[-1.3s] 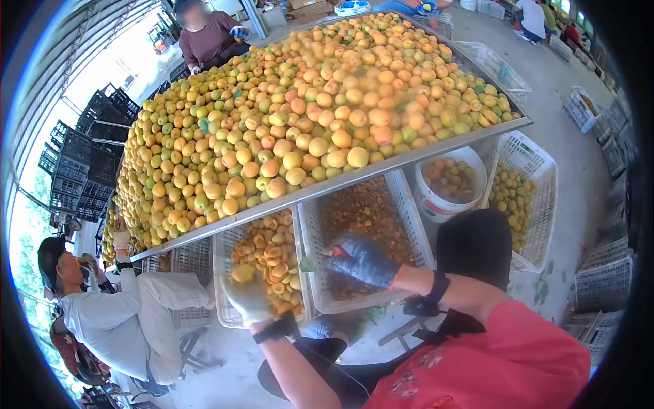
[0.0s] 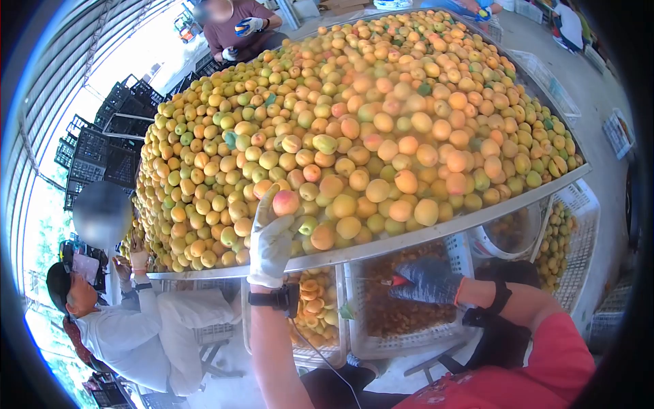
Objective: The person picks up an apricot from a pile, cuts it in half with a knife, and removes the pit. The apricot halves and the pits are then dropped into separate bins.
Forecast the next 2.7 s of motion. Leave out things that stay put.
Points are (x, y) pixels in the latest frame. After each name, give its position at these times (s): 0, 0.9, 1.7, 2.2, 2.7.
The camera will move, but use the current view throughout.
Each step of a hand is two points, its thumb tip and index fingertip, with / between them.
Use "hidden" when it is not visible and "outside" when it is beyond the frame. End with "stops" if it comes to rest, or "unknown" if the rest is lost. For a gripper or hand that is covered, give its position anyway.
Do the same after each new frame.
small knife with red handle: (392, 281) (370, 286) (379, 291) (378, 294) (370, 298)
red-blushed apricot: (286, 202) (157, 246) hidden hidden hidden
red-blushed apricot: (312, 173) (312, 173) (312, 168) (239, 189) (154, 256)
left hand: (288, 216)/(279, 190) (155, 252)/(159, 244) (311, 179)/(304, 160) (232, 196)/(234, 187) (156, 260)/(159, 254)
right hand: (393, 294)/(403, 281) (368, 297)/(377, 289) (385, 301)/(388, 292) (382, 304)/(388, 294) (371, 308)/(381, 298)

